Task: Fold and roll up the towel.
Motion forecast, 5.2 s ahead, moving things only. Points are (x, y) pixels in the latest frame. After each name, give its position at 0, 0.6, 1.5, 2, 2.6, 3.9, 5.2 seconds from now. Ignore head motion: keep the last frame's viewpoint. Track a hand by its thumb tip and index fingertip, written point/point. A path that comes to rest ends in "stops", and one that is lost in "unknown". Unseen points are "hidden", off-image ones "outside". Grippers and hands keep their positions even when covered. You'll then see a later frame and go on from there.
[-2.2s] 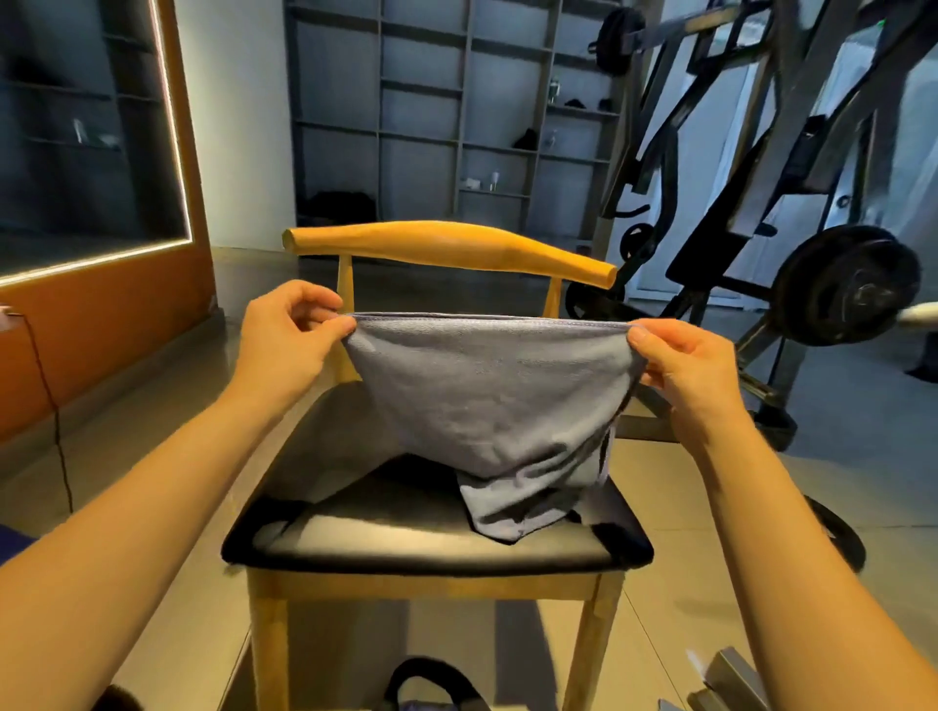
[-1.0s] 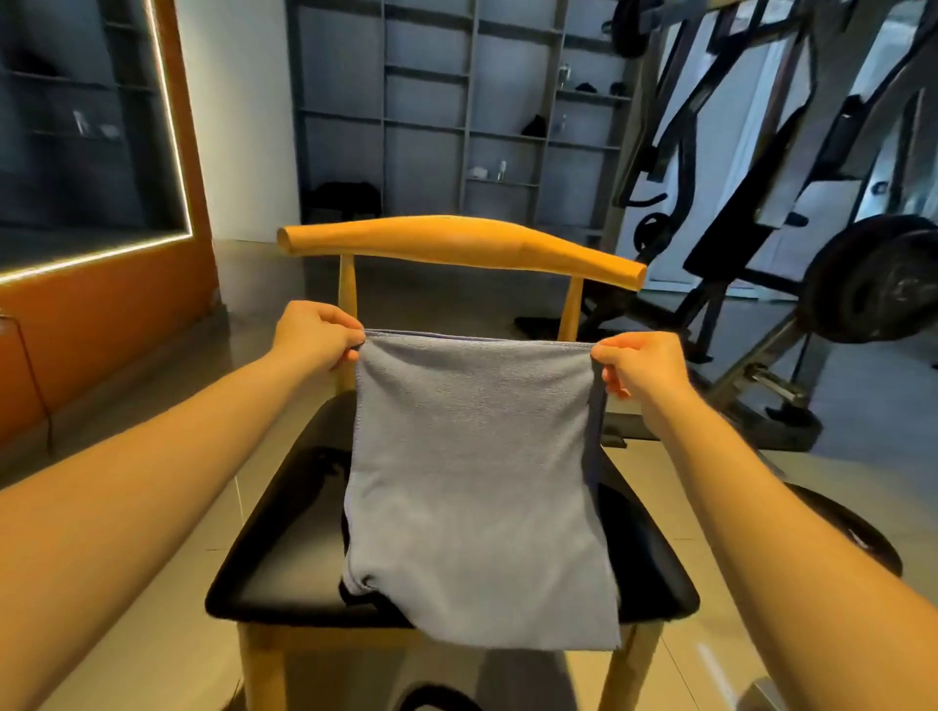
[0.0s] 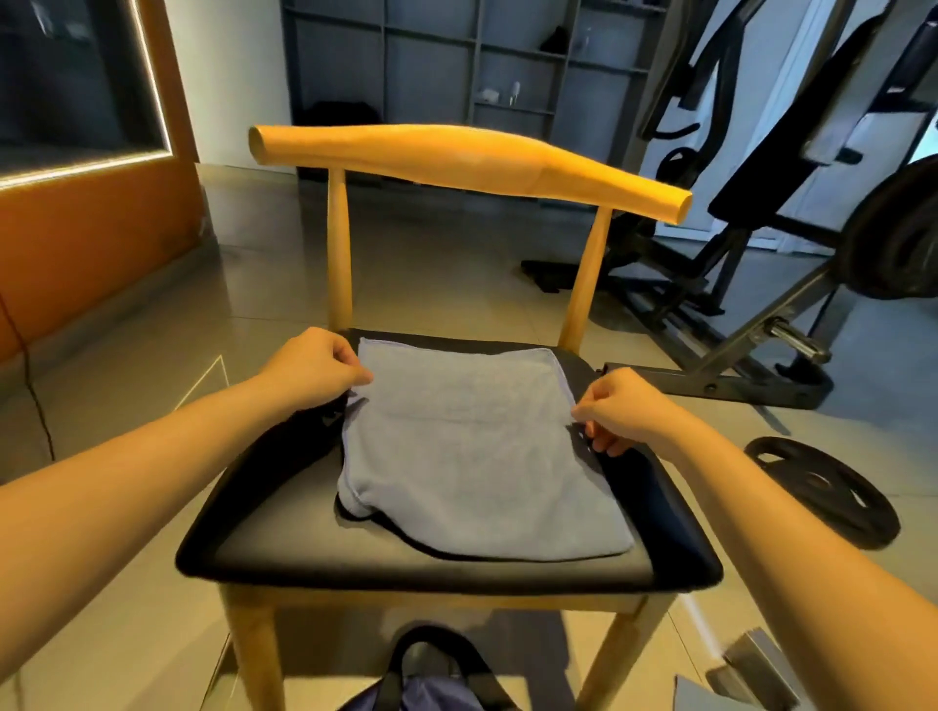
blue-grey towel: (472, 440) (478, 448) (477, 446) (479, 431) (484, 465) (485, 479) (478, 457)
left hand: (374, 374)/(359, 381) (380, 485)/(346, 513) (368, 531)/(354, 480) (334, 460)/(349, 411) (397, 618)/(386, 569) (317, 521)/(300, 563) (359, 390)/(349, 403)
right hand: (576, 412)/(581, 425) (611, 530)/(622, 550) (637, 512)/(639, 507) (647, 486)/(646, 484) (668, 538)/(657, 540) (675, 529)/(684, 564) (589, 413)/(590, 421)

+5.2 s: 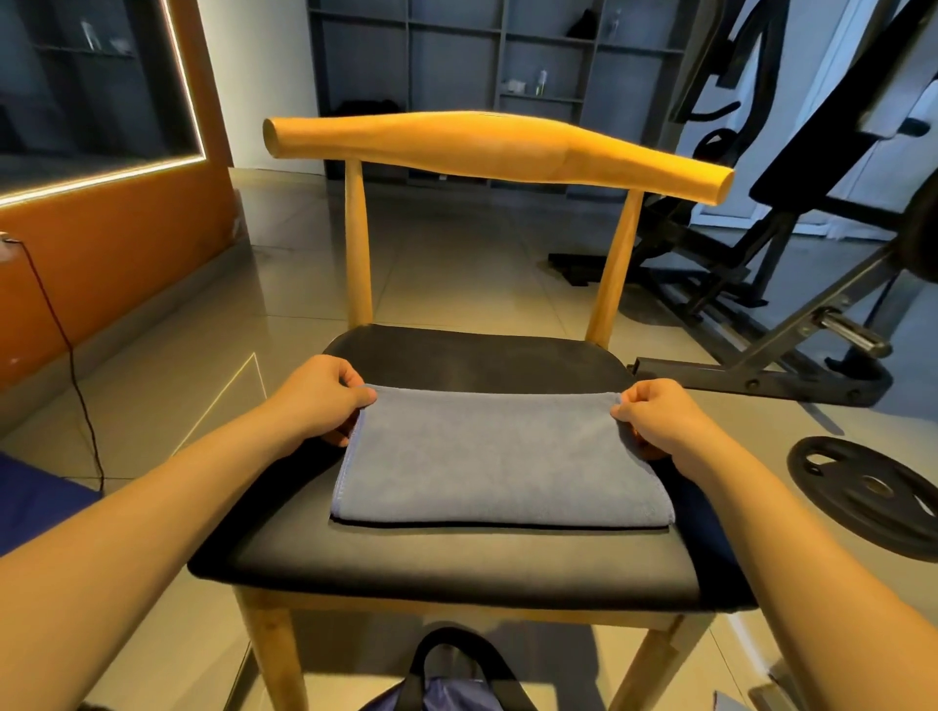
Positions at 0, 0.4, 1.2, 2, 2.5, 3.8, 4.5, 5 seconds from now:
blue-grey towel: (498, 456) (497, 457) (447, 428) (468, 446) (457, 469) (453, 458) stops
left hand: (374, 386)/(364, 399) (405, 406)/(357, 420) (405, 293)/(392, 305) (460, 559)/(450, 524) (405, 588)/(402, 545) (398, 541)/(399, 522) (391, 484)/(362, 519) (389, 512)/(397, 500)
right hand: (618, 410)/(619, 419) (595, 401)/(609, 398) (552, 457)/(530, 458) (571, 479)/(566, 479) (548, 507)/(540, 516) (516, 512)/(528, 528) (518, 488)/(559, 518) (534, 499)/(539, 505)

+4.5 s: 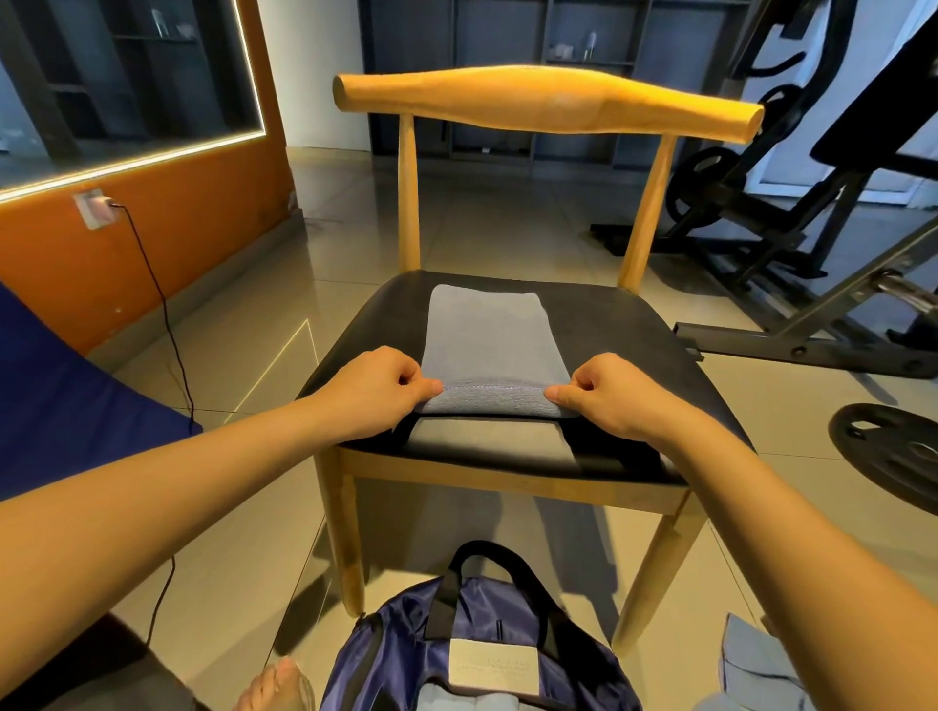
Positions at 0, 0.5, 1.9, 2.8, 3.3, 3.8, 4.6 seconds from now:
blue-grey towel: (491, 356) (493, 356) (490, 361) (506, 357) (504, 350) (508, 344) (509, 343)
left hand: (438, 378)/(414, 406) (437, 395)/(443, 390) (445, 399)/(446, 380) (482, 380)/(489, 364) (484, 341)/(486, 341) (483, 341)/(488, 336) (489, 355)/(500, 325)
right hand: (544, 387)/(578, 414) (557, 394)/(562, 402) (542, 413)/(550, 394) (545, 375)/(584, 390) (531, 372)/(527, 359) (528, 363)/(527, 359) (534, 342)/(531, 358)

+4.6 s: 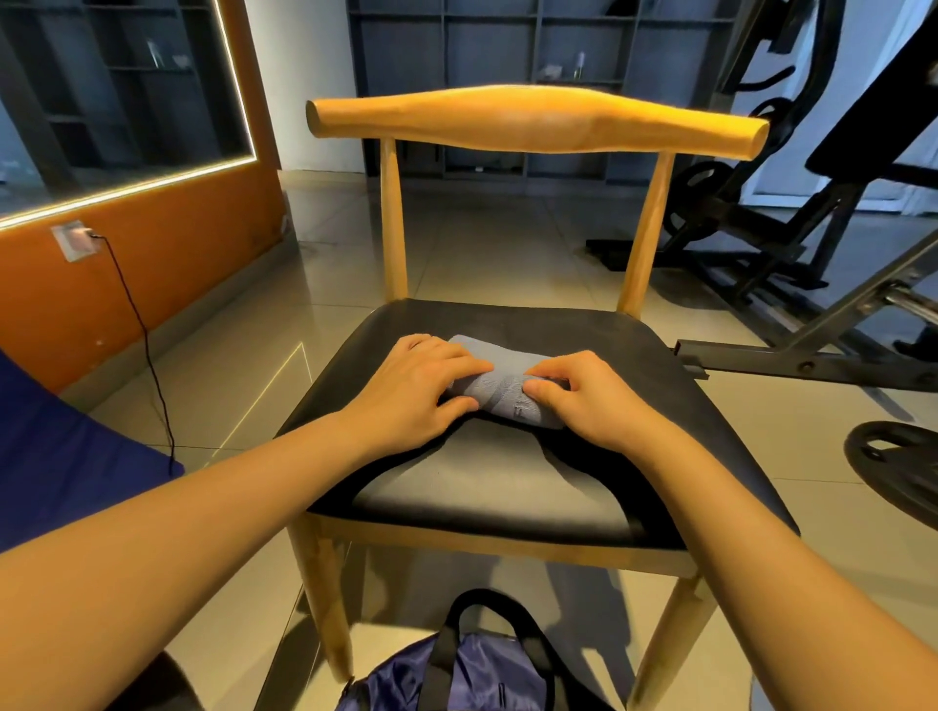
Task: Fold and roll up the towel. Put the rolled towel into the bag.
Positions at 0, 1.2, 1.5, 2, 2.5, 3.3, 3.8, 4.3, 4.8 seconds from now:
blue-grey towel: (501, 384) (500, 397) (497, 389) (494, 390) (491, 389) (490, 412) (489, 427) (534, 536) (515, 695)
left hand: (479, 398)/(490, 363) (487, 412)/(490, 372) (483, 384)/(492, 368) (484, 364)/(480, 373) (478, 362)/(470, 381) (483, 387)/(441, 409) (482, 401)/(438, 414) (502, 481)/(488, 468) (513, 633)/(502, 593)
right hand: (529, 382)/(525, 401) (519, 388)/(518, 395) (507, 395)/(508, 370) (517, 371)/(521, 374) (528, 370)/(517, 373) (535, 379)/(517, 387) (538, 397)/(523, 401) (512, 454)/(495, 452) (523, 666)/(510, 616)

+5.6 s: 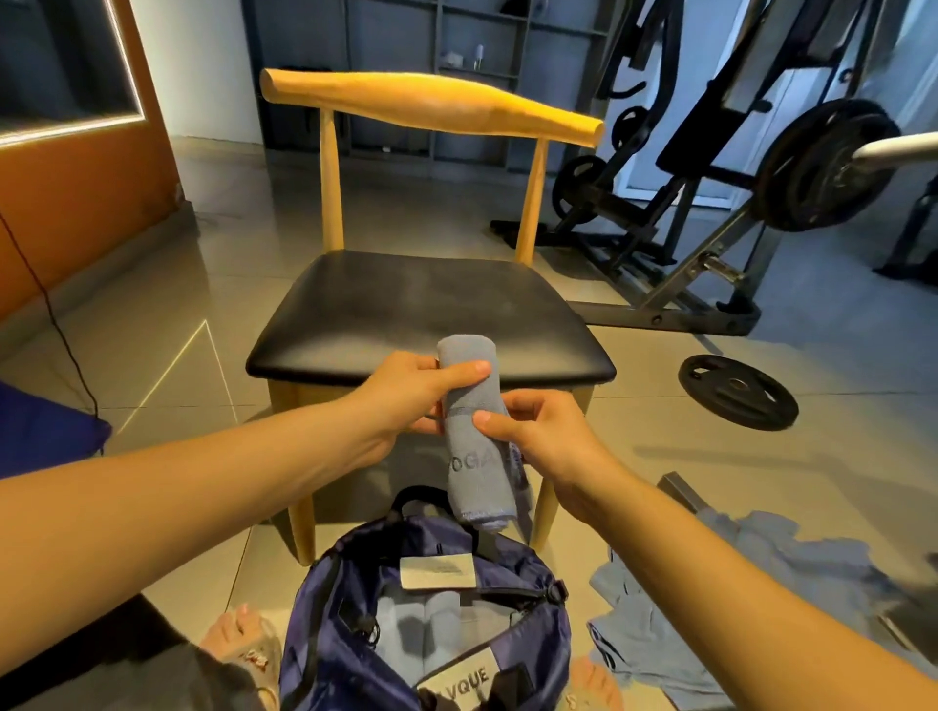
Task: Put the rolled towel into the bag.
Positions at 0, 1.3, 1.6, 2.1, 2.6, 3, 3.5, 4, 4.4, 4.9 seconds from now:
blue-grey towel: (475, 432) (455, 462) (480, 512) (475, 604) (487, 648) (482, 638) (479, 625) (482, 638) (482, 646) (487, 646)
navy duffel bag: (425, 623) (425, 623) (425, 623) (425, 623) (417, 678) stops
left hand: (489, 364)/(478, 378) (451, 385)/(452, 405) (479, 442)/(482, 457) (482, 540)/(485, 546) (462, 589)/(455, 569) (456, 549)/(443, 564) (469, 583)/(465, 577) (487, 619)/(479, 579) (491, 630)/(475, 586) (493, 631)/(472, 589)
right hand: (473, 412)/(472, 409) (433, 487)/(445, 450) (469, 529)/(468, 502) (482, 620)/(476, 608) (494, 660)/(496, 646) (488, 645)/(490, 637) (480, 623)/(485, 608) (485, 641)/(499, 651) (506, 627)/(503, 621) (525, 674)/(521, 670)

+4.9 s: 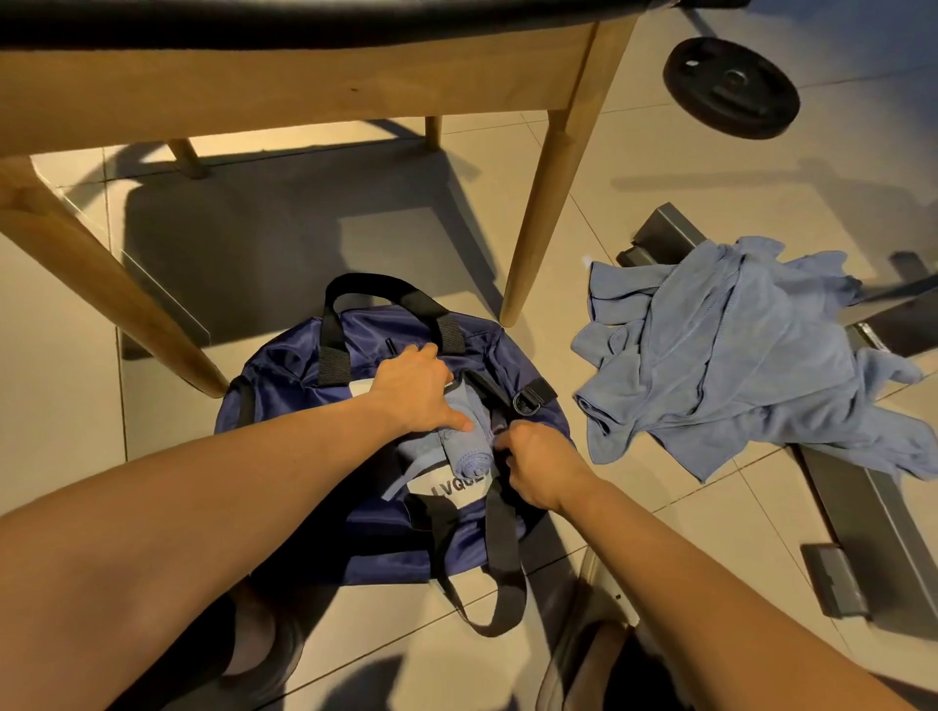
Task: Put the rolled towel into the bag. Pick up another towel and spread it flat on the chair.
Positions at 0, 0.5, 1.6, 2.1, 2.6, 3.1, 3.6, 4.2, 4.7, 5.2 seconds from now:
blue-grey towel: (467, 437) (472, 440) (458, 416) (458, 416) (458, 416) (458, 416) (458, 416) (458, 416) (458, 416) hidden
blue-grey towel: (654, 352) (654, 352) (654, 352) (654, 352) (653, 372) (657, 350) (686, 281) (705, 186) (477, 246) (404, 437)
left hand: (475, 428)/(441, 386) (476, 432)/(439, 395) (398, 356)/(414, 358) (505, 358)/(502, 363) (627, 418)/(601, 402) (623, 340)/(604, 349) (652, 220)/(637, 229) outside/(518, 16) outside (365, 359)/(347, 351)
right hand: (515, 459)/(510, 454) (514, 471)/(523, 471) (505, 441)/(501, 441) (584, 417)/(586, 419) (655, 414)/(643, 394) (669, 361)/(641, 352) (686, 239)/(701, 232) (640, 84)/(641, 98) outside/(532, 20) (450, 354)/(430, 351)

